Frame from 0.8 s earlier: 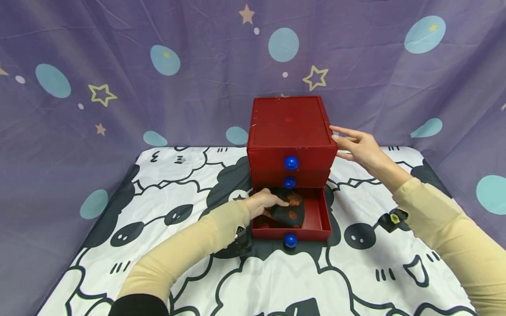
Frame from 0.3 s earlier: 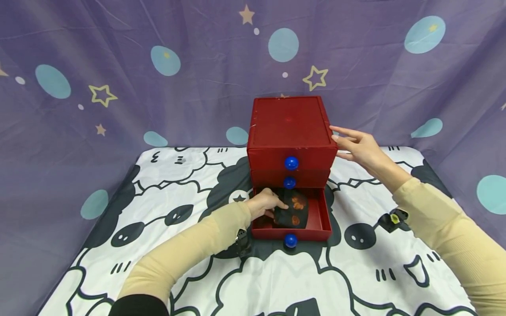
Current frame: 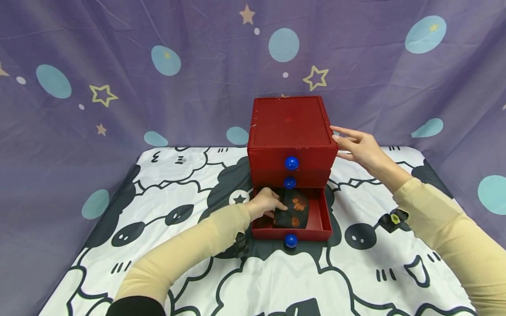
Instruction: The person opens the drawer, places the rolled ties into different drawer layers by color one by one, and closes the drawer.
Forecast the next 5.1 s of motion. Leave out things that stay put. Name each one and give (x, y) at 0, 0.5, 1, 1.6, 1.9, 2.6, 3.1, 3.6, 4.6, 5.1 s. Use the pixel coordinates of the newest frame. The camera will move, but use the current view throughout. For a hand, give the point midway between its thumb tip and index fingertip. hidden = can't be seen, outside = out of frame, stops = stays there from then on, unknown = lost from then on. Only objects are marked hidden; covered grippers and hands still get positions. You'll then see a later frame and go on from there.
left hand: (277, 203) (277, 207) (271, 205) (271, 206) (275, 209) (282, 221) (288, 232) (292, 240) (293, 245) (289, 242)

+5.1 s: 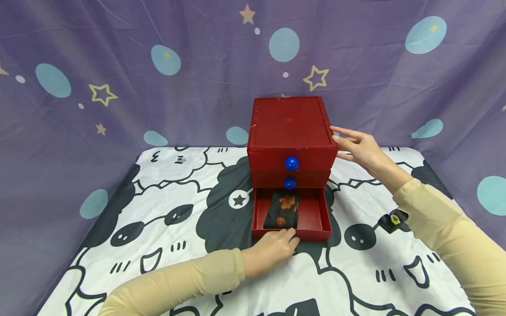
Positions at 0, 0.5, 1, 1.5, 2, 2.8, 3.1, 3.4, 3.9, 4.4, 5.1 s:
dark rolled tie with orange flowers: (282, 210) (282, 210) (282, 208) (283, 204) (282, 204) (281, 196) (281, 195) (281, 194) (280, 192) hidden hidden
red drawer with blue knob: (291, 219) (291, 220) (291, 218) (291, 214) (291, 214) (290, 206) (290, 205) (290, 203) (290, 200) stops
left hand: (289, 242) (286, 241) (285, 237) (288, 232) (287, 231) (286, 215) (287, 213) (288, 210) (288, 207) (287, 206) (286, 203)

